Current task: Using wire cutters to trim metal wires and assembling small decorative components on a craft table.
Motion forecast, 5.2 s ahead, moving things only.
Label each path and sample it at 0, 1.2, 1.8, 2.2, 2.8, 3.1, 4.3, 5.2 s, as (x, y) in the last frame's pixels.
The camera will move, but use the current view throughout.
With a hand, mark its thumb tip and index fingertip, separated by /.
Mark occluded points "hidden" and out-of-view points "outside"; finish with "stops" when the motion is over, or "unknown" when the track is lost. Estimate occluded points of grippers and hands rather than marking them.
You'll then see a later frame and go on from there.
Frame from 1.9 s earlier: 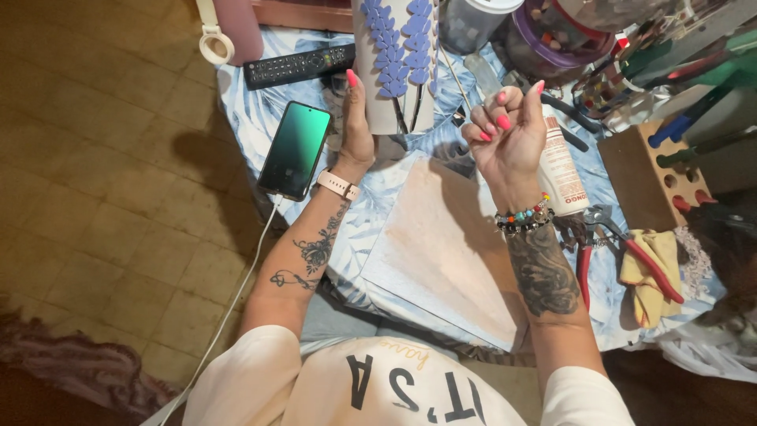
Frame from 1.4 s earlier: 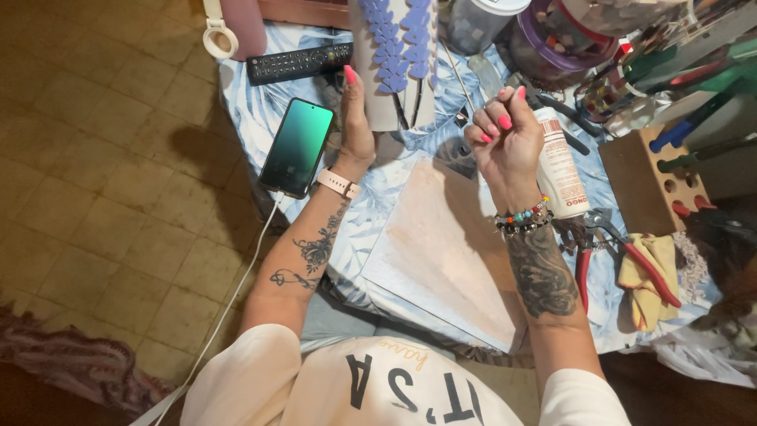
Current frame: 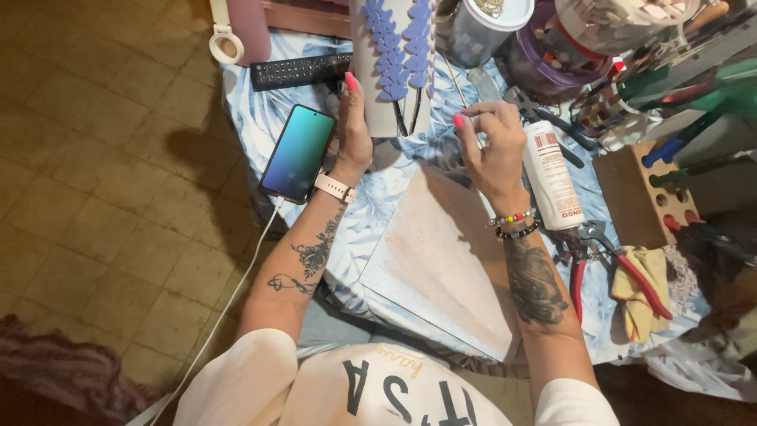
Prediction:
white cylindrical pot with purple flower mosaic: (394, 65) (402, 69) (393, 63) (402, 66) (415, 76) (410, 71) (396, 73) (431, 80)
left hand: (350, 85)/(360, 62) (359, 82)/(387, 71) (350, 79)/(377, 64) (354, 84)/(370, 63) (364, 91)/(376, 70) (360, 86)/(384, 65) (359, 79)/(359, 55) (368, 80)/(424, 75)
right hand: (457, 116)/(469, 138) (402, 193)/(401, 125) (425, 184)/(425, 121) (465, 128)/(468, 149) (424, 178)/(432, 105) (414, 186)/(422, 114) (461, 125)/(452, 135) outside/(441, 10)

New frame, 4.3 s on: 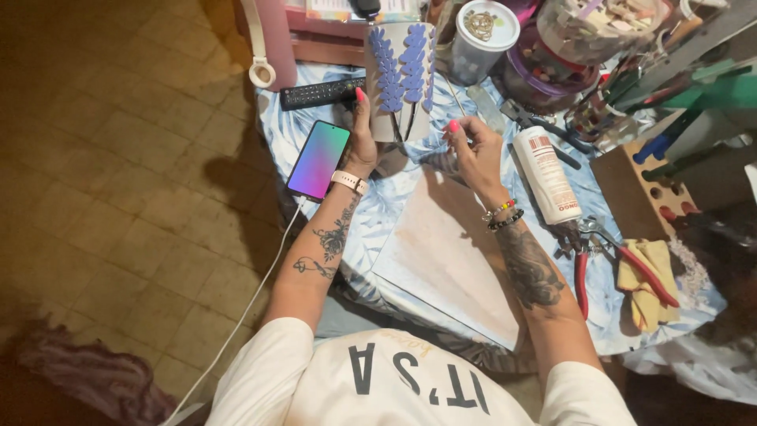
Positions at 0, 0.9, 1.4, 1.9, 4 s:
white cylindrical pot with purple flower mosaic: (399, 83) (424, 86) (425, 94) (419, 95) (412, 104)
left hand: (367, 88)/(368, 71) (374, 85)/(420, 81) (377, 86)/(410, 77) (362, 94)/(408, 101) (394, 157)/(376, 120)
right hand: (453, 121)/(447, 131) outside/(431, 29) unknown

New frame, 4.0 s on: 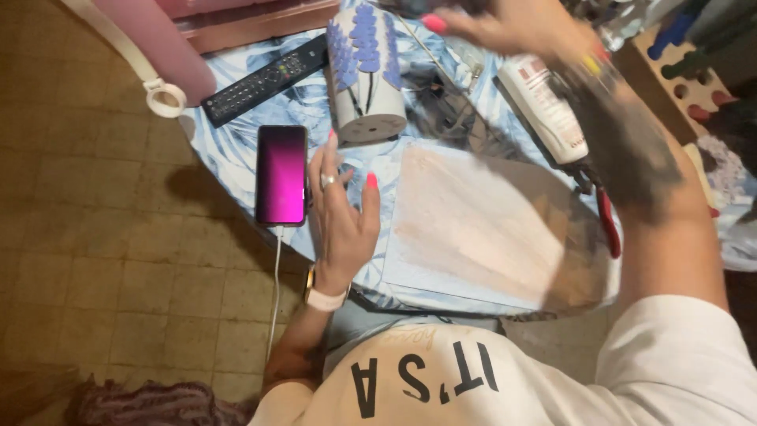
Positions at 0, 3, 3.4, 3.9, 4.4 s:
white glue bottle: (544, 110) (544, 110) (552, 106) (549, 81) (555, 85)
red-handled cutters: (603, 207) (603, 207) (634, 182) (634, 175) (668, 196)
left hand: (369, 180)/(330, 139) (323, 13)/(335, 11) (546, 157)/(596, 123) (559, 96)/(585, 77) (553, 103)/(580, 67)
right hand: (436, 23)/(441, 19) (709, 198)/(723, 192) (606, 208)/(662, 169) (608, 200)/(667, 171) (647, 217)/(701, 188)

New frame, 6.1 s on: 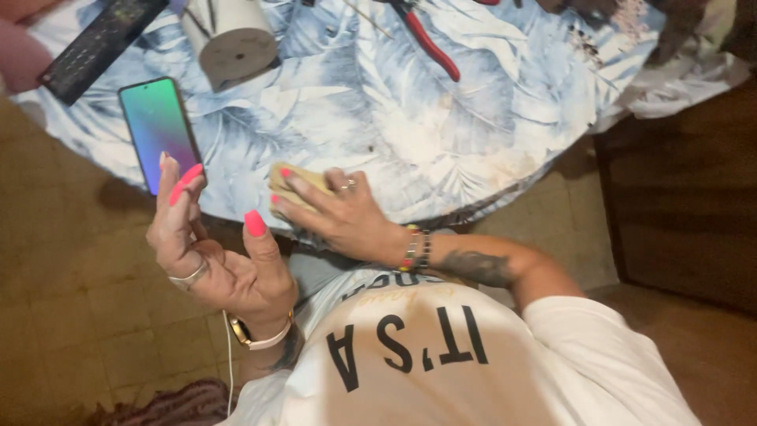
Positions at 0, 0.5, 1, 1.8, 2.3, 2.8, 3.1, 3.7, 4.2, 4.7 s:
red-handled cutters: (416, 20) (416, 20) (416, 20) (416, 20) (416, 20) (416, 20) outside outside outside outside
yellow cloth: (298, 189) (504, 99) (354, 128) (345, 102) (547, 82) (598, 57) stops
left hand: (247, 215)/(188, 193) (276, 192)/(235, 165) (203, 217)/(146, 200) (204, 208)/(162, 188) (300, 165)/(282, 139) (390, 160)/(391, 126) (361, 120)/(360, 101) (325, 64)/(309, 13) (277, 33)/(278, 43) (346, 51)/(321, 58)
right hand: (310, 203)/(281, 196) (507, 129)/(490, 99) (369, 169)/(354, 142) (356, 135)/(347, 92) (536, 110)/(538, 72) (433, 42)/(459, 27) (414, 26)/(435, 24) outside/(514, 21) outside/(509, 25) outside/(481, 13)

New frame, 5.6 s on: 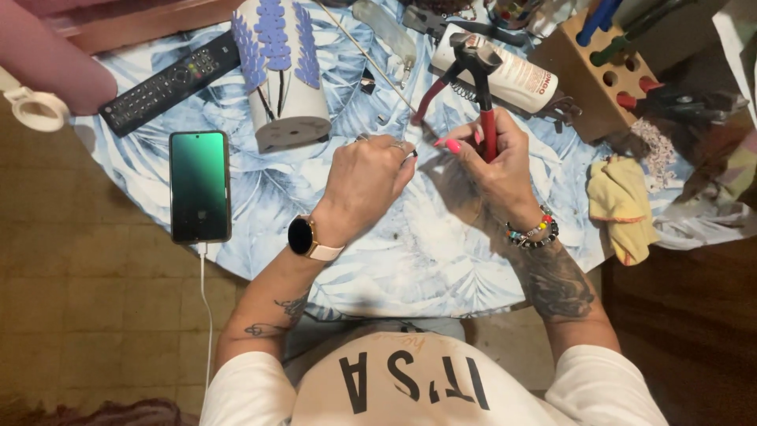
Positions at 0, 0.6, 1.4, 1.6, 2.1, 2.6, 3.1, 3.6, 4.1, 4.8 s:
red-handled cutters: (470, 78) (517, 70) (521, 70) (521, 73) (515, 74) (501, 86) (505, 79) (500, 81) (496, 110) (512, 117)
small black mosaic piece: (413, 154) hidden hidden hidden hidden hidden (420, 154) (422, 141) (423, 143) (426, 135)
left hand: (415, 158)/(408, 154) (355, 169)/(357, 174) (377, 128)/(379, 130) (381, 119)/(378, 128) (361, 122)/(370, 118) (388, 117)/(382, 123) (421, 118)/(423, 145) (420, 117)/(426, 143) (421, 120)/(429, 144) (423, 122)/(437, 135)
right hand: (439, 139)/(471, 137) (481, 136)/(512, 136) (499, 138)/(521, 140) (499, 137)/(519, 138) (495, 137)/(516, 136) (486, 140)/(504, 140) (486, 135)/(506, 135) (483, 135)/(502, 136) (497, 117)/(489, 125) (519, 128)/(528, 132)

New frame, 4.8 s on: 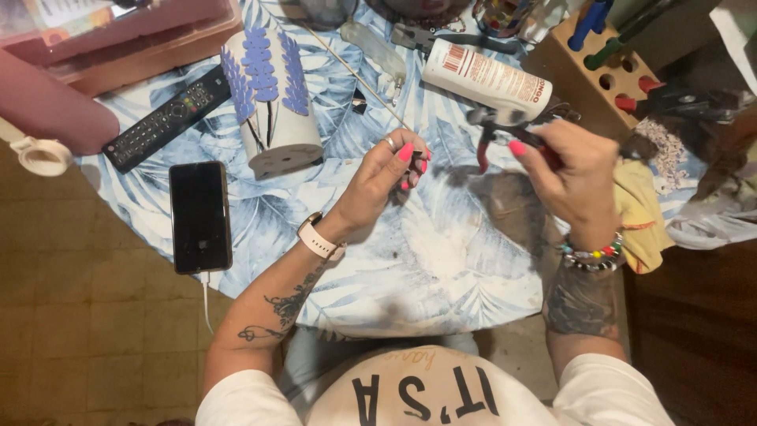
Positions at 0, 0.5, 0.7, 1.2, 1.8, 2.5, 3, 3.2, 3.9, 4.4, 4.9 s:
red-handled cutters: (506, 133) (456, 126) (449, 131) (504, 118) (485, 150) (481, 144) (449, 103) (367, 111) (436, 100) (499, 98) (508, 96)
small black mosaic piece: (415, 160) (407, 152) (403, 151) (425, 154) (438, 169) (437, 174) hidden hidden hidden hidden hidden
left hand: (410, 148)/(426, 158) (399, 138)/(414, 140) (399, 138)/(411, 137) (416, 152)/(429, 151) (425, 167)/(441, 168) (431, 174)/(437, 172) (447, 252)/(428, 223) (450, 299)/(458, 281) (453, 292)/(468, 276) (402, 149)/(405, 135) (368, 91)/(360, 83)
right hand: (511, 146)/(522, 148) (465, 155)/(479, 145) (452, 159)/(469, 135) (443, 171)/(464, 144) (435, 175)/(468, 173) (434, 179)/(446, 161) (404, 175)/(419, 142) (353, 179)/(364, 149) (399, 146)/(413, 131) (465, 132)/(472, 124) (476, 128)/(478, 123)

